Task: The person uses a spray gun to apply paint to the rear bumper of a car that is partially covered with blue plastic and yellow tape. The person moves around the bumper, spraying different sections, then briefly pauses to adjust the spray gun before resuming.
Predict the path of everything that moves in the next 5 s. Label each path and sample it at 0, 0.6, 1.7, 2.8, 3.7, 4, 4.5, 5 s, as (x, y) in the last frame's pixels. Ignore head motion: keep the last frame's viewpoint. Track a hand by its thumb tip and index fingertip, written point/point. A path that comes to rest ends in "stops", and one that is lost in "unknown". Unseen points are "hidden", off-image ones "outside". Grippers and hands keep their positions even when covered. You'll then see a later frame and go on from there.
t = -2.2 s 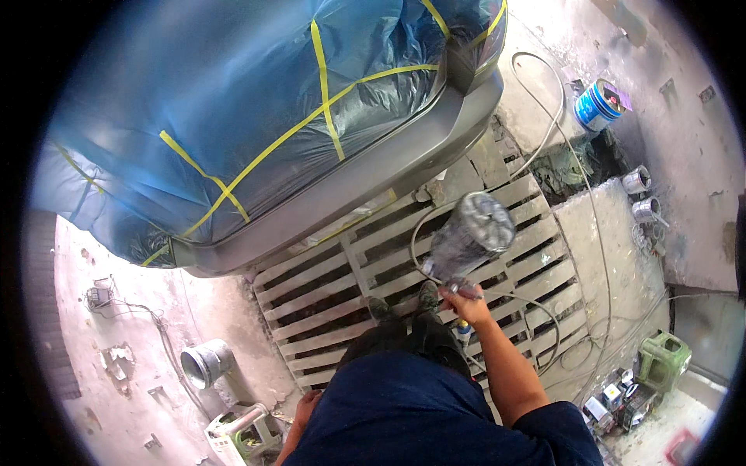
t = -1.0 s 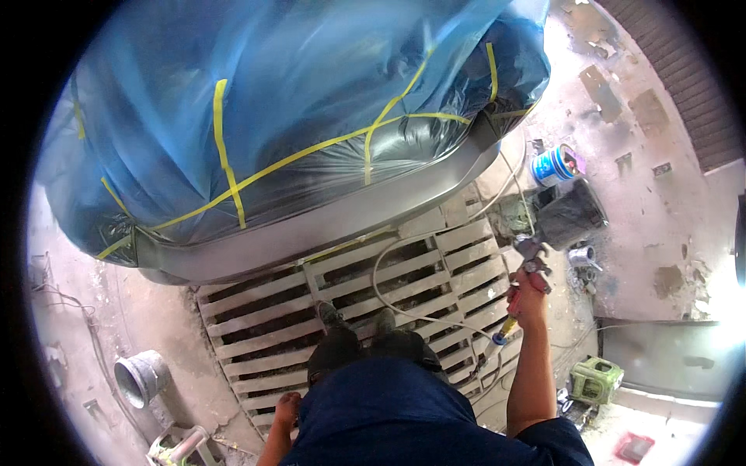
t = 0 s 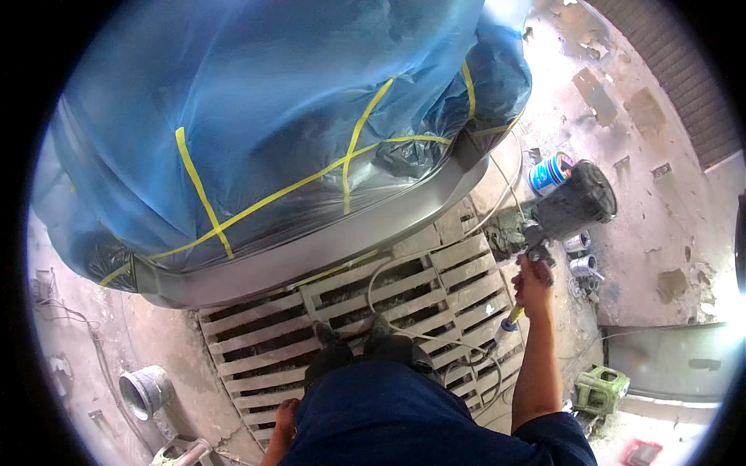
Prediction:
paint spray gun with cup and air hose: (562, 218) (569, 195) (561, 187) (410, 297) (336, 344) (481, 338) (394, 362) (381, 376)
left hand: (297, 402)/(299, 401) (306, 402)/(308, 401) (313, 403)/(316, 401) (296, 427)/(298, 424) (270, 451)/(271, 450) (273, 459)/(275, 457) (293, 451)/(283, 447) (303, 456)/(280, 439)
right hand: (519, 261)/(518, 270) (535, 245)/(535, 249) (537, 237)/(546, 231) (397, 358)/(402, 351) (331, 393)/(336, 396) (432, 363)/(432, 370) (356, 389)/(356, 383) (339, 385)/(339, 380)

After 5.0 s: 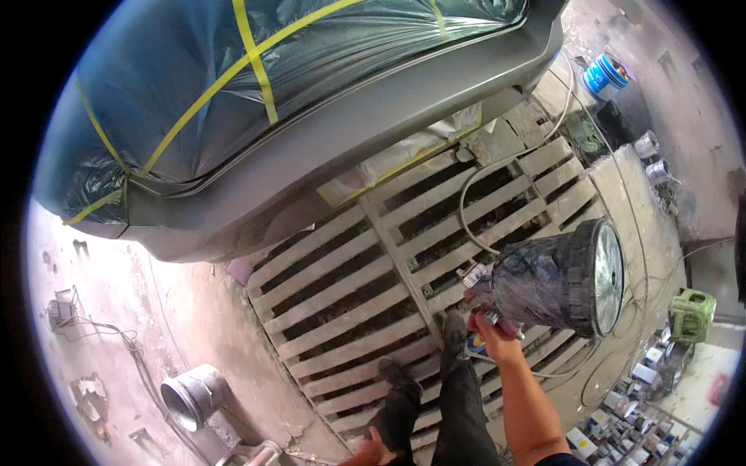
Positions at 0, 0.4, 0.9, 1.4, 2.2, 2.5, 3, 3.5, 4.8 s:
paint spray gun with cup and air hose: (539, 285) (538, 270) (501, 249) (571, 231) (622, 225) (600, 260) (558, 287) (419, 352) (346, 373)
left hand: (406, 450)/(370, 430) (405, 448)/(383, 429) (408, 448)/(384, 431) (412, 446)/(388, 427) (417, 438)/(390, 422) (414, 442)/(387, 430) (392, 455)/(365, 446) (370, 465)/(354, 454) (379, 464)/(375, 461)
right hand: (473, 320)/(470, 312) (481, 301)/(481, 291) (460, 292)/(454, 286) (523, 242)/(516, 238) (587, 220)/(579, 216) (556, 271)/(553, 266) (486, 302)/(490, 292) (379, 361)/(382, 351) (371, 371)/(363, 355)

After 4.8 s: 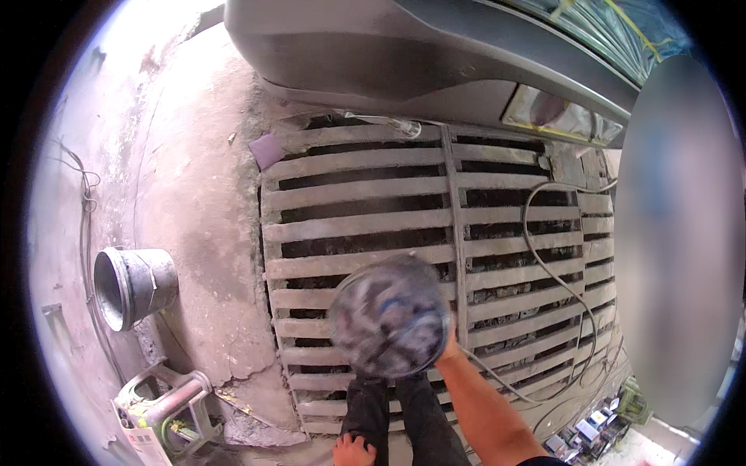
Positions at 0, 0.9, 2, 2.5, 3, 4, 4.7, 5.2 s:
paint spray gun with cup and air hose: (393, 317) (545, 346) (676, 334) (647, 237) (715, 197) hidden (731, 181) (698, 120)
left hand: (374, 445)/(364, 440) (391, 459)/(368, 437) (278, 419)/(274, 414) (260, 422)/(274, 431) (275, 410)/(294, 418) (267, 433)/(286, 436) (263, 430)/(281, 432) (256, 437)/(270, 434)
right hand: (430, 323)/(426, 300) (479, 382)/(483, 378) (598, 358)/(589, 349) (574, 330)/(568, 321) (694, 249)/(683, 254) (707, 167)/(684, 162) (722, 209)/(714, 222) (701, 218)/(678, 220)

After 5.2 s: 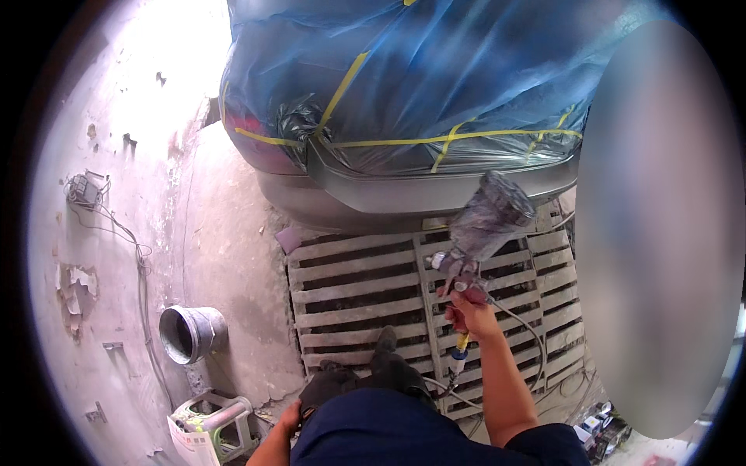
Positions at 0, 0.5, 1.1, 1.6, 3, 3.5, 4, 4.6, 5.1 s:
paint spray gun with cup and air hose: (480, 235) (568, 315) (428, 323) (309, 299) (186, 314) (198, 320) (200, 318) (189, 305) (188, 300)
paint-stained gray bucket: (192, 333) (192, 333) (192, 333) (192, 333) (192, 333) (180, 355) (184, 371) (162, 372) (156, 369)
left hand: (302, 399)/(307, 403) (298, 405)/(306, 411) (270, 406)/(277, 409) (238, 402)/(244, 404) (192, 361)/(194, 357) (181, 381)/(183, 377) (188, 397)/(189, 395) stops
right hand: (456, 292)/(450, 293) (551, 315)/(546, 323) (408, 340)/(410, 341) (305, 335)/(310, 329) (198, 351)/(204, 337) (206, 356)/(214, 343) (207, 355)/(215, 343) (197, 343)/(198, 329) (190, 335)/(192, 330)

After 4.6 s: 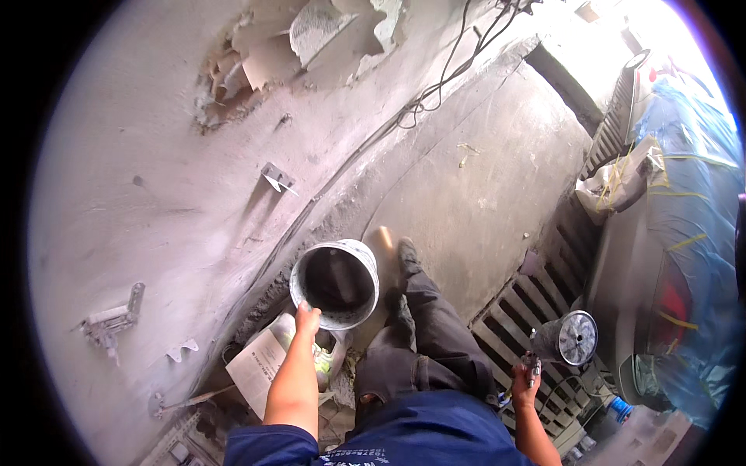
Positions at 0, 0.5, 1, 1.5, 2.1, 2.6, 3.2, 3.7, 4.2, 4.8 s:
paint spray gun with cup and air hose: (559, 343) (574, 349) (568, 372) (541, 404) (494, 411) (469, 433) (494, 411) (526, 388) (520, 376) (519, 371)
paint-stained gray bucket: (335, 283) (335, 280) (330, 314) stops
left hand: (316, 310)/(306, 300) (334, 330)/(328, 321) (455, 243)/(452, 234) (517, 227)/(511, 222) (554, 225)/(549, 225) (547, 271)/(545, 267) (514, 197)/(518, 206) (508, 182)/(508, 185) (532, 208)/(530, 207) (552, 225)/(548, 225)
right hand: (520, 367)/(529, 355) (536, 366)/(541, 365) (550, 376)/(556, 371) (535, 395)/(543, 396) (512, 375)/(512, 376) (487, 389)/(488, 390) (499, 366)/(497, 364) (524, 341)/(528, 346) (516, 332)/(517, 333) (509, 327)/(514, 327)

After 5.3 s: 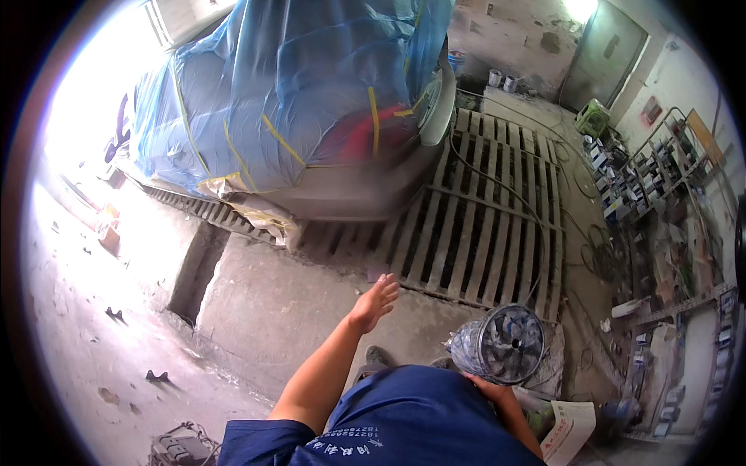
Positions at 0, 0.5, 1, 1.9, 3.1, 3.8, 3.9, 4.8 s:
paint spray gun with cup and air hose: (494, 346) (498, 346) (508, 331) (600, 334) (613, 349) (626, 349) (626, 351) (643, 333)
left hand: (381, 277)/(390, 277) (386, 268)/(398, 271) (400, 273)/(412, 275) (495, 331)/(505, 326) (506, 343)/(508, 337) (524, 374)/(520, 350) (525, 375)/(521, 350) (547, 386)/(559, 371)
right hand: (468, 371)/(467, 365) (470, 379)/(469, 373) (475, 359)/(474, 355) (520, 360)/(517, 350) (519, 371)/(518, 353) (535, 377)/(527, 360) (533, 378)/(528, 357) (578, 378)/(547, 380)

